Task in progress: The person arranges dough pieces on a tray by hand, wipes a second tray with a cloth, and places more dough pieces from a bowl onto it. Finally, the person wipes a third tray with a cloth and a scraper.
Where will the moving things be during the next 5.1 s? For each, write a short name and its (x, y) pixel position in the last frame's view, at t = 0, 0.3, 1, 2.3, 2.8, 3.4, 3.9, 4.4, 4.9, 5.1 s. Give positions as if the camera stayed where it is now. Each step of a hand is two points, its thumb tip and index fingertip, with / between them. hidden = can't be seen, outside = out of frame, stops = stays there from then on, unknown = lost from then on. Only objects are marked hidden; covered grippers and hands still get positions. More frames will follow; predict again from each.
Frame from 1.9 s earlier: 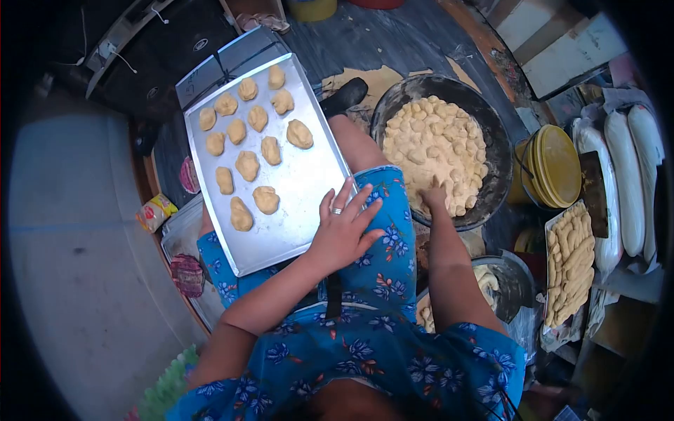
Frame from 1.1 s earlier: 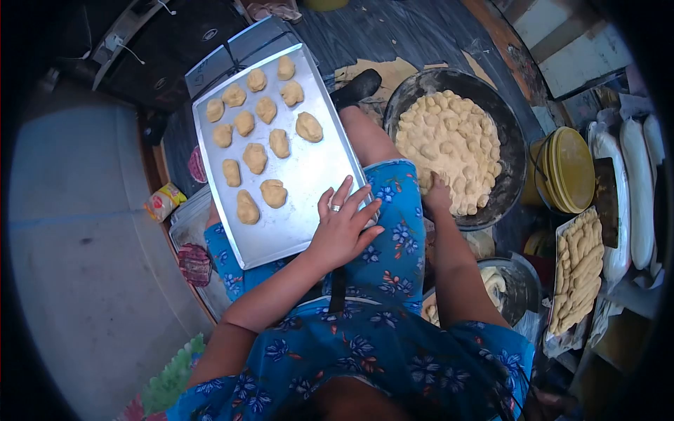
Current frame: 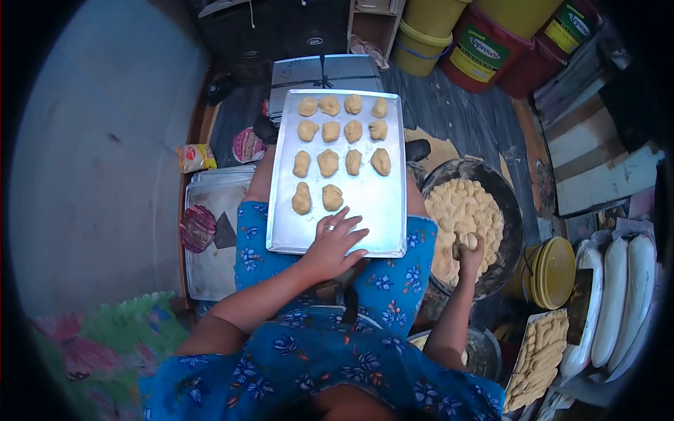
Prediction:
long tapered dough piece: hidden hidden (337, 216) (350, 193) stops
oval dough piece: hidden hidden (349, 258) hidden hidden hidden (376, 207) (373, 195) stops
left hand: (365, 255)/(367, 233) (343, 216)/(357, 208) (328, 227)/(322, 213) (323, 223)/(322, 207) (324, 226)/(323, 209) (319, 227)/(319, 211) (306, 209)/(301, 196) (304, 197)/(298, 186) (308, 132)/(300, 118) (313, 115)/(306, 100)
right hand: (461, 248)/(469, 235) (403, 237)/(412, 206) (348, 216)/(354, 202) (324, 279)/(324, 278) (309, 250)/(311, 249) (310, 267)/(311, 264) (374, 220)/(378, 204) (332, 213)/(332, 191) (343, 139)/(345, 119) (340, 114)/(339, 93)

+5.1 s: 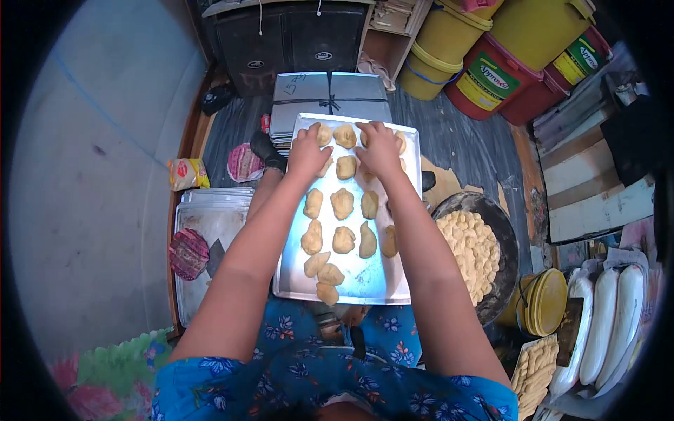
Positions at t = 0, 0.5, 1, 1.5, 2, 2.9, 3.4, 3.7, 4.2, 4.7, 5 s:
oval dough piece: (390, 242) (390, 242) (390, 242) (390, 242) (390, 242) (390, 242) (390, 242) (390, 242) (390, 242) (397, 229) (398, 221)
round dough piece: (343, 240) (343, 240) (343, 240) (343, 240) (343, 240) (343, 240) (343, 240) (343, 240) (343, 240) (348, 237) (350, 223)
large lumpy dough piece: (342, 203) (342, 203) (342, 203) (342, 203) (342, 203) (342, 203) (341, 203) (344, 190) stops
oval dough piece: (398, 205) (398, 205) (398, 205) (398, 205) (398, 205) (398, 205) (398, 205) (398, 205) (395, 190) stops
left hand: (327, 147)/(319, 129) (327, 136)/(321, 119) (343, 142)/(340, 127) (347, 179)/(345, 156) (351, 174)/(347, 151) (325, 168)/(318, 144) (323, 203)/(312, 177) (324, 193)/(314, 169) (347, 201)/(349, 183) (347, 251)/(346, 225) (347, 237)/(347, 214)
right hand: (358, 150)/(360, 126) (356, 140)/(364, 120) (386, 147)/(391, 124) (392, 174)/(399, 153) (370, 179)/(370, 157) (367, 217)/(372, 192) (348, 219)/(346, 196) (356, 202)/(361, 178) (392, 201)/(404, 180) (389, 245)/(400, 219) (373, 261)/(373, 233)

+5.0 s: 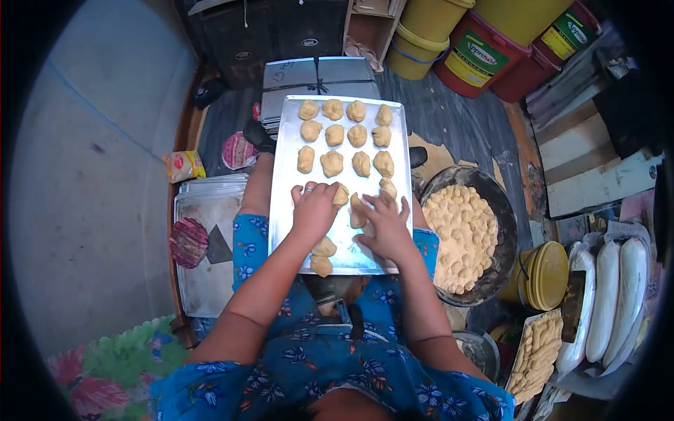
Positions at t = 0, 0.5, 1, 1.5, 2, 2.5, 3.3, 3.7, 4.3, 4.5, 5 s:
long tapered dough piece: (358, 212) (364, 195) stops
round dough piece: (325, 247) (325, 247) (325, 247) (339, 231) stops
small dough piece: (321, 265) (321, 265) (321, 265) (321, 265) (321, 265) (359, 234) stops
pear-shaped dough piece: hidden (305, 207) (308, 193) (307, 195) (307, 195) (307, 195) (304, 194) stops
left hand: (337, 209)/(335, 186) (306, 206)/(300, 187) (312, 203)/(306, 182) (311, 225)/(311, 204) (315, 234)/(307, 215) (336, 243)/(339, 224) (307, 206)/(303, 189) (307, 204)/(297, 181) (304, 205)/(295, 186) (304, 204)/(296, 187) unknown
right hand: (364, 230)/(362, 202) (363, 211)/(372, 186) (356, 219)/(369, 192) (337, 240)/(344, 228) (327, 267)/(330, 250) (360, 248)/(364, 231) (312, 169)/(306, 148) (318, 144)/(312, 124) (322, 115)/(315, 103) (317, 112)/(314, 101) (316, 112)/(312, 98)

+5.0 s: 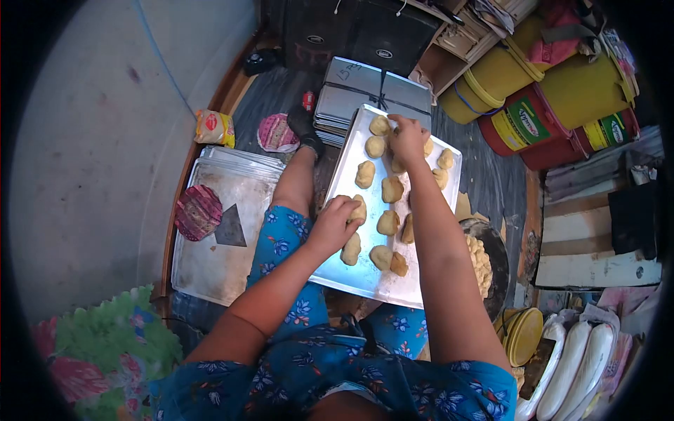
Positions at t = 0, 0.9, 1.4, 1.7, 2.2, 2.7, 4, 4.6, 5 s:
right hand: (391, 133)/(392, 118) (401, 164)/(407, 149) (403, 172)/(406, 157) (389, 199)/(396, 182) (399, 194)/(402, 177) (400, 230)/(402, 211) (419, 223)/(424, 203) (422, 188)/(434, 171) (422, 175)/(432, 160)

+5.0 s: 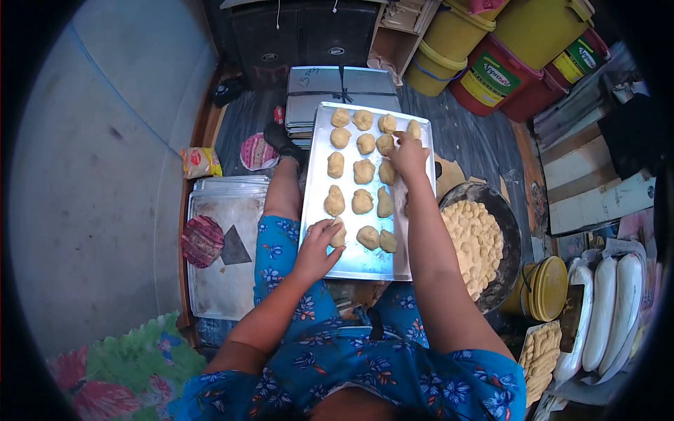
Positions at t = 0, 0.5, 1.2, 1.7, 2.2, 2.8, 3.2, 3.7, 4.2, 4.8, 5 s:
lumpy dough piece: hidden hidden hidden hidden hidden hidden hidden hidden (455, 272) (434, 236) (414, 238)
left hand: (342, 248)/(339, 224) (342, 248)/(339, 225) (342, 248)/(339, 225) (343, 248)/(340, 225) (341, 247)/(341, 225) (368, 249)/(376, 237) (401, 259)/(402, 238) (405, 264)/(406, 241) (390, 263)/(389, 239) (366, 251)/(364, 226) (371, 249)/(371, 223)
right hand: (390, 151)/(397, 135) (404, 151)/(416, 138) (413, 144)/(423, 133) (411, 181)/(425, 170) (407, 214)/(422, 196) (391, 241)/(393, 230) (440, 236)/(448, 221) (445, 251)/(456, 245) (453, 268)/(460, 265) (436, 242)/(443, 228) (409, 250)/(412, 229)

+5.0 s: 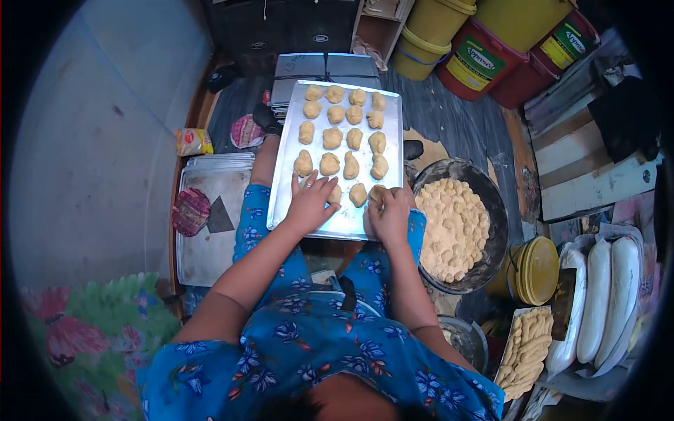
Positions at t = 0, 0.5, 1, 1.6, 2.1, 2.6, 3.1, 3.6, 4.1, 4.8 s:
round dough piece: (335, 195) (335, 195) (335, 195) (329, 200) (326, 200) stops
small dough piece: (358, 195) (358, 195) (358, 195) (348, 204) stops
left hand: (334, 205)/(334, 181) (318, 210)/(315, 185) (307, 210)/(303, 190) (324, 210)/(329, 196) (303, 205)/(304, 194) (305, 206)/(305, 192) (322, 213)/(323, 193) (305, 176)/(307, 157) (323, 178)/(326, 162) (331, 170)/(332, 155)
right hand: (372, 208)/(375, 188) (355, 221)/(357, 190) (368, 222)/(368, 194) (344, 222)/(351, 194) (370, 214)/(375, 193) (355, 218)/(356, 189) (342, 217)/(342, 193) (331, 178)/(328, 157) (348, 178)/(348, 159) (368, 165)/(376, 145)

